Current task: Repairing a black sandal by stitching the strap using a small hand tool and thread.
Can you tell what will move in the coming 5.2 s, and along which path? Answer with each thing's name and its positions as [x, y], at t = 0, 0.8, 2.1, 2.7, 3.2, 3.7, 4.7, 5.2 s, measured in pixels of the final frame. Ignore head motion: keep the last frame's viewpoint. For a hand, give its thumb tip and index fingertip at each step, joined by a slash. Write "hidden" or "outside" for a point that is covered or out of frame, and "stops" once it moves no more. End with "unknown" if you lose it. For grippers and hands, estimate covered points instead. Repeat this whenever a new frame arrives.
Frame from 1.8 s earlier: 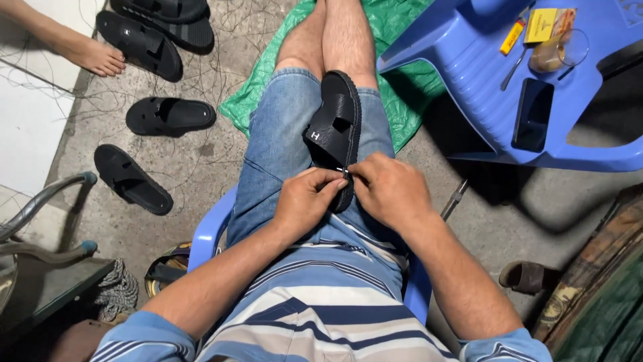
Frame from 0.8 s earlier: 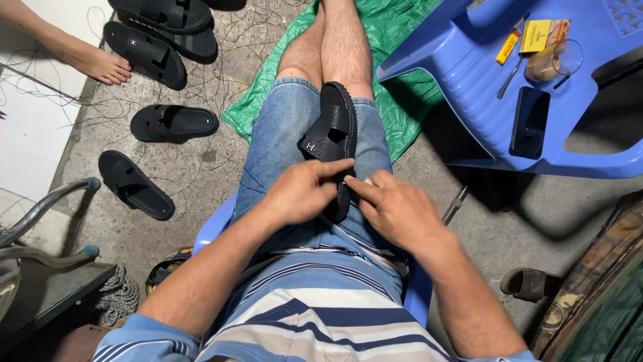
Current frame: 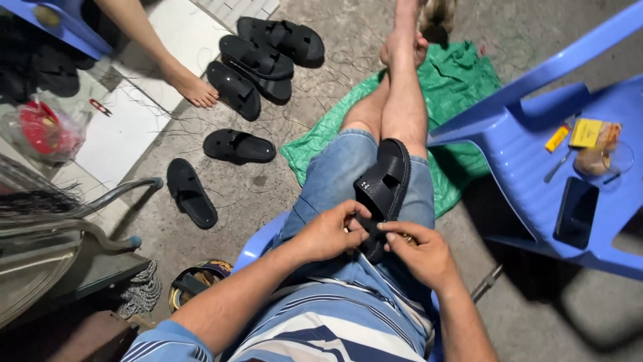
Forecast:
wooden-handled stitching awl: [404, 237] [413, 229] [422, 245] [415, 231] [413, 227] [411, 229] [407, 227] [405, 227]
black stitching thread: [370, 230] [373, 223] [387, 234] hidden hidden hidden hidden hidden
left hand: [364, 236]/[366, 219] [356, 230]/[360, 227] [368, 237]/[373, 224] [234, 146]/[216, 128] [383, 231]/[383, 226] [389, 230]/[392, 225] [391, 235]/[396, 233] [383, 229]/[384, 214]
right hand: [390, 238]/[384, 226] [399, 234]/[403, 210] [405, 243]/[402, 240] [414, 240]/[405, 223] [414, 241]/[396, 223] [411, 243]/[397, 225] [401, 237]/[392, 224] [397, 237]/[393, 225]

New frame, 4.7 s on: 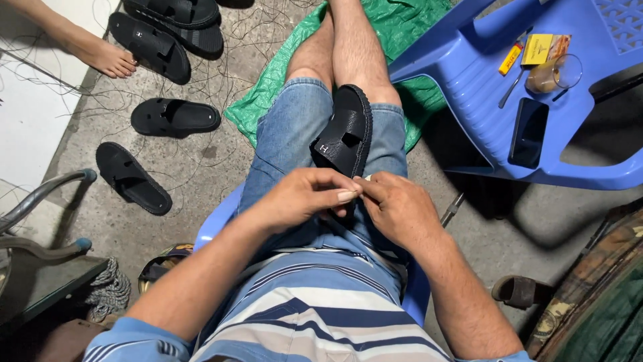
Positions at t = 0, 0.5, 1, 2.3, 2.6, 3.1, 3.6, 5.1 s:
black slide sandal: [345, 143] [345, 147] [344, 150] [338, 153] [337, 152] [341, 153] [341, 157] [389, 136]
wooden-handled stitching awl: [368, 182] [366, 183] [366, 183] [380, 189] [366, 178] [418, 187] [384, 192] hidden
black stitching thread: hidden hidden [339, 178] [337, 183] [334, 178] [340, 181] [350, 186] hidden
left hand: [351, 195]/[357, 191] [344, 188]/[343, 173] [338, 187]/[332, 175] [323, 196]/[323, 176] [328, 176]/[327, 170] [324, 194]/[330, 187] [331, 194]/[334, 178] [348, 189]/[354, 187]
right hand: [363, 194]/[353, 181] [359, 195]/[353, 182] [358, 193]/[353, 180] [367, 184]/[360, 192] [344, 176]/[343, 171] [397, 176]/[404, 158] [365, 188]/[364, 182] unknown

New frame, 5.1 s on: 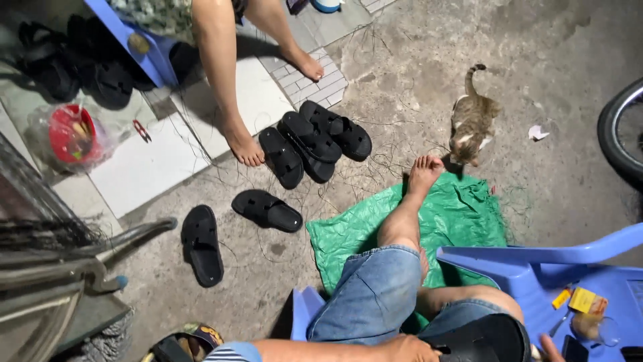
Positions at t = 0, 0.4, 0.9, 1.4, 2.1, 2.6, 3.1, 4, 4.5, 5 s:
black slide sandal: [484, 340] [439, 344] [465, 354] outside [391, 332] [361, 319] [410, 325] [465, 360] outside outside
wooden-handled stitching awl: hidden [493, 321] [511, 323] [572, 360] [559, 328] [559, 336] stops
glass of milk coffee: [595, 328] [595, 328] [595, 328] [595, 328] [595, 328] [599, 327] [604, 329] outside outside hidden
left hand: outside [348, 284]/[361, 285] [421, 339]/[425, 316] outside/[448, 352] unknown

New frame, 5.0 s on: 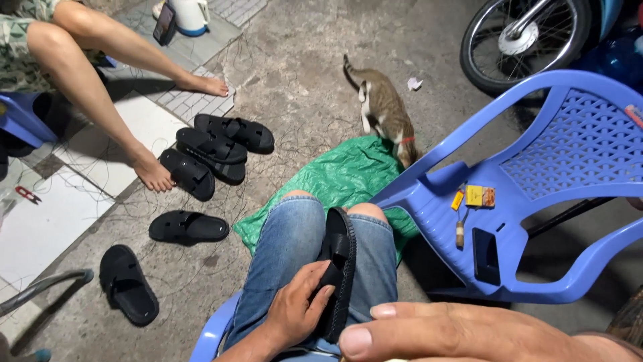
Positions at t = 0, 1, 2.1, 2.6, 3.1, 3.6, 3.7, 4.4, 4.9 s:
black slide sandal: [337, 271] [337, 273] [348, 255] [340, 259] [342, 257] [339, 257] [339, 255] [344, 238] [338, 237]
glass of milk coffee: hidden hidden [511, 206] [491, 210] stops
yellow cigarette pack: [479, 196] [479, 196] [479, 196] [479, 196] [479, 196] [481, 191] [479, 191] [478, 185] [443, 185]
left hand: [328, 288]/[329, 262] [329, 287]/[330, 261] [341, 280]/[340, 256] [332, 290]/[329, 265] [337, 286]/[332, 261] [334, 287]/[330, 261] [334, 286]/[330, 260] [341, 268]/[339, 252] [336, 269]/[333, 249]
right hand: outside/[381, 344] outside [500, 208]/[528, 197] [482, 206]/[508, 204] [458, 191]/[463, 186] [464, 191]/[475, 180] [462, 192]/[476, 179] [458, 187]/[467, 181] [440, 185]/[451, 184]

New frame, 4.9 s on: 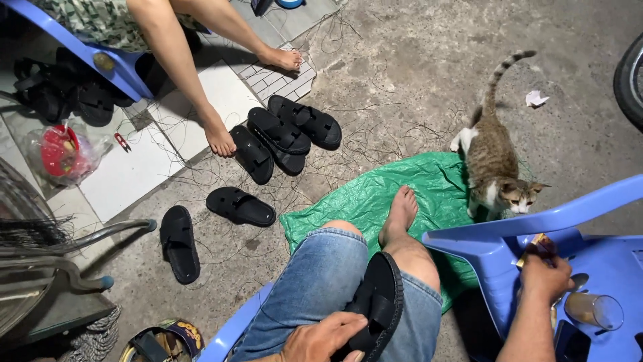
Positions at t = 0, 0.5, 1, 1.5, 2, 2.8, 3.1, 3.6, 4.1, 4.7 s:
black slide sandal: [375, 307] [367, 330] stops
yellow cigarette pack: [537, 249] [535, 264] [372, 358] outside [387, 361] [405, 350] [407, 345] outside [477, 335] [565, 302]
yellow lighter: hidden hidden outside hidden hidden outside outside outside outside [450, 359]
left hand: [360, 349]/[365, 317] outside/[357, 329] outside/[368, 324] [355, 345]/[364, 337] [369, 353]/[374, 349] outside outside outside outside/[394, 328] [350, 347]/[365, 340]
right hand: [533, 251]/[549, 254] [518, 264]/[560, 268] outside/[394, 337] outside/[389, 337] outside/[400, 341] outside/[424, 337] outside/[422, 327] outside/[427, 349] [454, 349]/[495, 331] outside/[460, 334]

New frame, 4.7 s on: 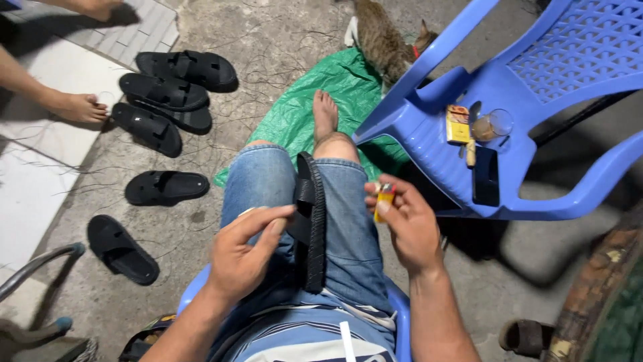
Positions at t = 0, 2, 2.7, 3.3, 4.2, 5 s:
wooden-handled stitching awl: [470, 151] [470, 151] [471, 148] [474, 151] [355, 265] [359, 241]
yellow lighter: [383, 204] hidden [441, 137] stops
left hand: [279, 222]/[292, 212] [341, 305]/[381, 306] [278, 265]/[279, 250] [294, 271]/[294, 247] [312, 247]/[308, 240] [314, 255]/[310, 233]
right hand: [380, 202]/[382, 179] [351, 266]/[334, 282] [469, 145]/[470, 138] [470, 154]/[480, 140] [335, 261]/[330, 254] [355, 254]/[344, 232]

